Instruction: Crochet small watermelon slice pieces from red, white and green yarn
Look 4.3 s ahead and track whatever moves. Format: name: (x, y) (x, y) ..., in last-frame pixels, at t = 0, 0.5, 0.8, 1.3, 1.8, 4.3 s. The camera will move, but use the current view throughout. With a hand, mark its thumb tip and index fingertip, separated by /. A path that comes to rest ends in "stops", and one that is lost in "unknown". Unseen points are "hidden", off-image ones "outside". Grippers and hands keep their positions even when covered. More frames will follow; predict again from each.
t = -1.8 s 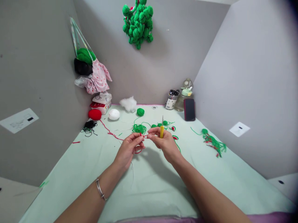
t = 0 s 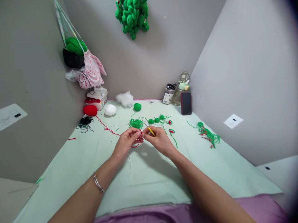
yellow-handled crochet hook: (151, 131) (152, 131) (164, 125) (159, 138) (161, 130) (181, 134)
small red crochet piece: (141, 133) (142, 134) (141, 133) (141, 132) (143, 133) (163, 143)
left hand: (143, 131)/(141, 134) (144, 135)/(143, 135) (143, 132)/(140, 134) (143, 131)/(140, 134) (145, 132)/(141, 136) (110, 140)/(136, 131)
right hand: (142, 134)/(144, 138) (139, 132)/(145, 139) (157, 116)/(150, 130) (145, 134)/(143, 137) (148, 129)/(146, 134) (169, 133)/(162, 140)

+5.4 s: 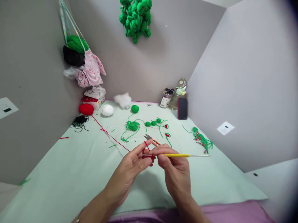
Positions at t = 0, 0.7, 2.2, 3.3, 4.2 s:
yellow-handled crochet hook: (175, 155) (172, 171) (173, 158) (169, 174) (181, 157)
left hand: (153, 154)/(153, 140) (154, 155)/(140, 133) (150, 157)/(145, 140) (154, 157)/(150, 144) (149, 154)/(148, 144)
right hand: (160, 153)/(153, 156) (152, 159)/(146, 155) (157, 155)/(149, 157) (154, 156)/(148, 154) (165, 154)/(157, 158)

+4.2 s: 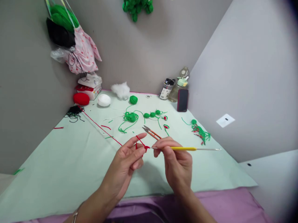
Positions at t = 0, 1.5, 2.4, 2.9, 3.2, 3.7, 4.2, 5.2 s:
small red crochet piece: (146, 148) (146, 149) (146, 151) (147, 151) (151, 149) (152, 151) (154, 150) (146, 151)
left hand: (148, 145)/(147, 135) (147, 147)/(146, 137) (147, 147)/(145, 134) (150, 148)/(148, 137) (154, 152)/(151, 140) (157, 160)/(152, 140) (155, 164)/(152, 141) (147, 149)/(148, 136)

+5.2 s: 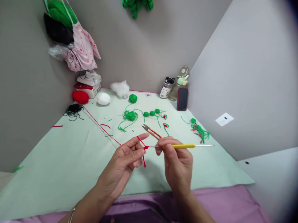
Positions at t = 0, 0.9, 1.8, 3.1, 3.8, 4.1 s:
yellow-handled crochet hook: (182, 146) (174, 148) (176, 149) (176, 152) (175, 149) (192, 141)
small red crochet piece: (146, 148) (148, 150) (148, 150) (147, 149) (146, 148) (138, 140)
left hand: (147, 147)/(147, 134) (152, 149)/(148, 132) (150, 148)/(146, 132) (150, 150)/(149, 136) (147, 145)/(142, 131) (142, 141)/(138, 130)
right hand: (167, 143)/(160, 147) (159, 144)/(151, 148) (159, 146)/(151, 148) (156, 146)/(148, 148) (156, 147)/(150, 148) (174, 139)/(167, 142)

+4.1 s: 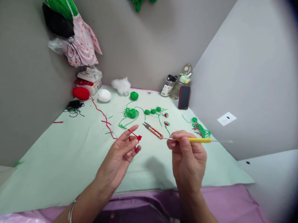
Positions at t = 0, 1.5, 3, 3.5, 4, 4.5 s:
yellow-handled crochet hook: (196, 140) (187, 147) (184, 150) (182, 148) (179, 153) (174, 170)
small red crochet piece: (139, 138) (146, 143) (148, 146) (146, 143) (150, 146) (149, 148)
left hand: (143, 139)/(140, 128) (147, 141)/(146, 141) (150, 144)/(148, 140) (148, 144)/(147, 133) (151, 144)/(149, 134) (151, 143)/(146, 130)
right hand: (177, 137)/(169, 140) (169, 142)/(161, 145) (164, 144)/(158, 146) (163, 143)/(156, 144) (158, 146)/(152, 144) (155, 150)/(147, 145)

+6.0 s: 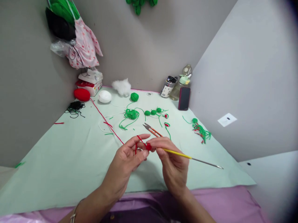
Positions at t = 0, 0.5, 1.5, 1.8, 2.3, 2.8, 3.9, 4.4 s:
yellow-handled crochet hook: (176, 154) (180, 162) (179, 151) (171, 178) (176, 151) (180, 158) (176, 143) (179, 142)
left hand: (152, 148)/(149, 136) (148, 144)/(147, 136) (148, 144)/(147, 134) (145, 142)/(141, 130) (150, 145)/(149, 134) (148, 142)/(149, 135) (147, 144)/(142, 130) (147, 144)/(143, 131)
right hand: (158, 145)/(150, 147) (159, 152)/(152, 148) (159, 147)/(152, 146) (153, 157)/(143, 153) (159, 144)/(152, 146) (159, 149)/(152, 147) (163, 143)/(156, 147) (165, 141)/(158, 145)

